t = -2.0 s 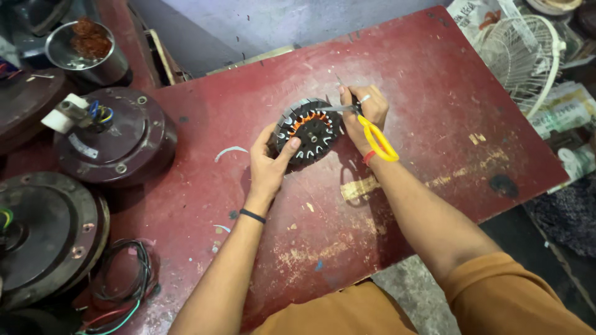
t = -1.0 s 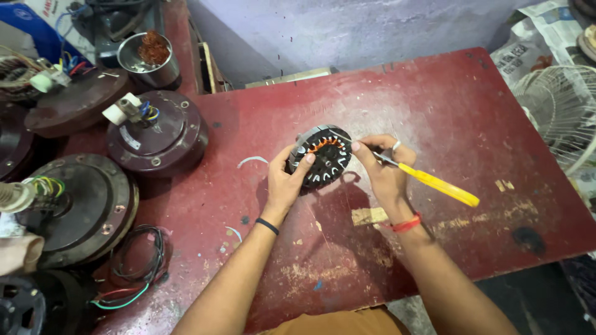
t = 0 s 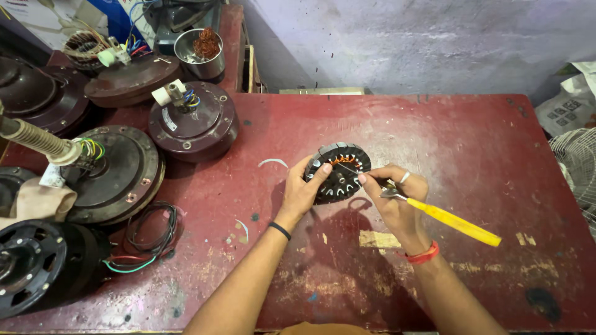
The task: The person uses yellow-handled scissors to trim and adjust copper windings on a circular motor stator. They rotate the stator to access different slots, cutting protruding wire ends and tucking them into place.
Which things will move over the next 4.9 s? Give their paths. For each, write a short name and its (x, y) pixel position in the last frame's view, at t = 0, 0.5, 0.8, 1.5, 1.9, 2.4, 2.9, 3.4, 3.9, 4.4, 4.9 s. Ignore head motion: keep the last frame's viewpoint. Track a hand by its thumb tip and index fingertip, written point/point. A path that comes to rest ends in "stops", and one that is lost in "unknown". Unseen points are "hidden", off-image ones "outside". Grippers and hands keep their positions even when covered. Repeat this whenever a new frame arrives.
yellow-handled scissors: (413, 202) (413, 215) (412, 220) (407, 208) (406, 207) (393, 206) (389, 202) (411, 192) (402, 164) (366, 133) (388, 138)
left hand: (329, 166)/(329, 158) (317, 168)/(317, 158) (319, 168)/(320, 163) (321, 169)/(322, 164) (327, 170)/(322, 162) (326, 170)/(322, 161) (332, 172)/(324, 163) (336, 169)/(328, 168) (347, 164)/(340, 157) (346, 164)/(340, 162) (342, 161)/(340, 154)
right hand: (363, 177)/(368, 177) (360, 188)/(367, 190) (359, 190)/(364, 190) (355, 182)/(362, 182) (358, 187)/(365, 180) (357, 181)/(359, 178) (356, 177)/(362, 182) (370, 172)/(372, 180) (369, 159)/(370, 162) (348, 144)/(362, 141) (358, 151)/(364, 150)

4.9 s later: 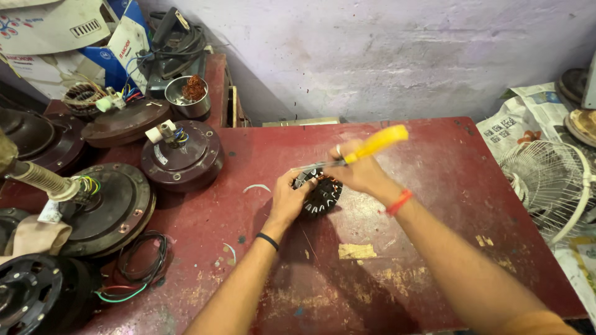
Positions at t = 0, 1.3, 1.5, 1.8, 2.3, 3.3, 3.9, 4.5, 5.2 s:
black motor stator with copper windings: (319, 193) (320, 189) (320, 189) (317, 189) (317, 190) (337, 185) stops
yellow-handled scissors: (350, 158) (353, 217) (359, 214) (355, 205) (352, 198) (394, 170) (386, 153) (383, 186) (389, 149)
left hand: (314, 181)/(312, 175) (317, 175)/(322, 167) (317, 177)/(320, 167) (319, 178)/(320, 166) (318, 179)/(319, 168) (336, 182)/(333, 159) (338, 176)/(339, 160) (337, 176)/(335, 157) (337, 178)/(334, 160)
right hand: (326, 170)/(331, 170) (331, 198)/(334, 193) (338, 194)/(339, 194) (332, 187)/(336, 187) (331, 186)/(335, 190) (360, 169)/(366, 178) (357, 156)/(362, 164) (351, 171)/(358, 183) (362, 153)/(361, 162)

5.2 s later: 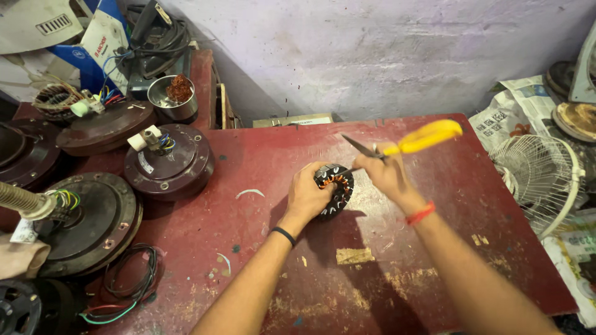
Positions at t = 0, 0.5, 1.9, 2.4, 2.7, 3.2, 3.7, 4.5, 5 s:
yellow-handled scissors: (387, 153) (377, 203) (381, 216) (367, 217) (359, 217) (409, 200) (379, 212) (370, 206) (357, 130)
right hand: (359, 157)/(359, 166) (349, 188)/(358, 195) (352, 196)/(356, 204) (346, 192)/(351, 196) (342, 193)/(345, 196) (373, 183)/(380, 197) (356, 193)/(357, 193) (353, 197)/(355, 198) (341, 151)/(346, 153)

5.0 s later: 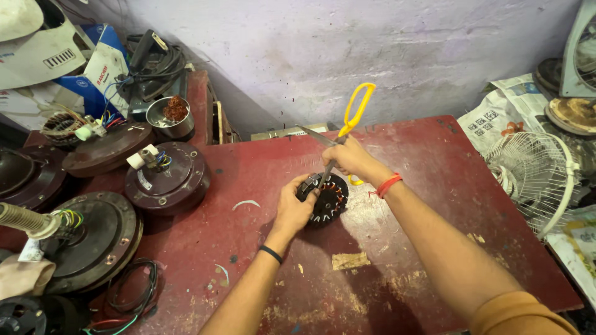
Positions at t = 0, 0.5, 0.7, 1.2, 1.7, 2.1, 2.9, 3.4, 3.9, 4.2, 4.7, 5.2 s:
yellow-handled scissors: (342, 139) (363, 215) (362, 222) (347, 217) (380, 186) (366, 166) (374, 174) (368, 164) (359, 170) (358, 174) (361, 175) (376, 175)
left hand: (317, 191)/(313, 177) (316, 192)/(314, 179) (316, 192)/(312, 179) (316, 191)/(312, 180) (325, 197)/(310, 181) (323, 197)/(313, 182) (320, 192)/(312, 181) (320, 190)/(313, 182) (321, 197)/(309, 181) (318, 196)/(310, 183) (319, 193)/(310, 190) (321, 195)/(312, 185)
right hand: (328, 159)/(333, 160) (339, 200)/(342, 204) (341, 203)/(347, 204) (329, 197)/(334, 201) (350, 179)/(351, 182) (343, 168)/(346, 171) (335, 178)/(335, 180) (337, 171)/(350, 177) (330, 177)/(338, 183) (327, 176)/(337, 183) (336, 176)/(336, 182) (345, 174)/(355, 185)

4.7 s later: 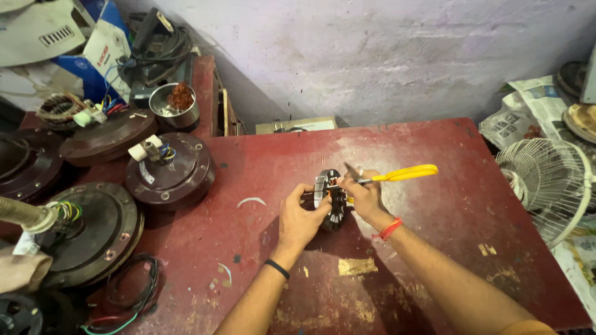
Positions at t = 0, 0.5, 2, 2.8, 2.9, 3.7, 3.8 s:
yellow-handled scissors: (372, 179) (389, 180) (387, 165) (376, 196) (385, 188) (354, 170) (342, 169)
right hand: (345, 179)/(345, 185) (356, 178)/(366, 190) (358, 173)/(365, 176) (350, 191)/(365, 192) (354, 184)/(367, 188) (336, 180)/(348, 180) (329, 182)/(339, 179)

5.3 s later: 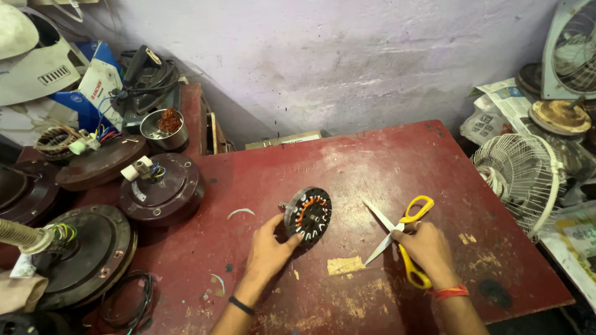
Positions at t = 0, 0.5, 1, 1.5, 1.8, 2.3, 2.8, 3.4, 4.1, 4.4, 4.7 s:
black motor stator with copper windings: (308, 216) (308, 222) (301, 233) (266, 201) (272, 224) (286, 244) (289, 233) (284, 239) (290, 236) (291, 237) (279, 241)
left hand: (299, 235)/(292, 218) (298, 239)/(291, 233) (291, 218)/(289, 205) (246, 181)/(255, 182) (264, 206)/(273, 209) (296, 211)/(305, 218) (278, 214)/(284, 208) (269, 249)/(279, 225) (298, 258)/(285, 224) (289, 249)/(295, 217) (282, 255)/(281, 222)
right hand: (397, 235)/(406, 232) (324, 242)/(326, 237) (317, 247)/(313, 228) (299, 247)/(297, 246) (310, 246)/(307, 249) (293, 292)/(293, 291) (286, 288)/(280, 284) (324, 216)/(315, 218) (319, 219)/(318, 221) (310, 219)/(308, 219) (306, 234)/(304, 232)

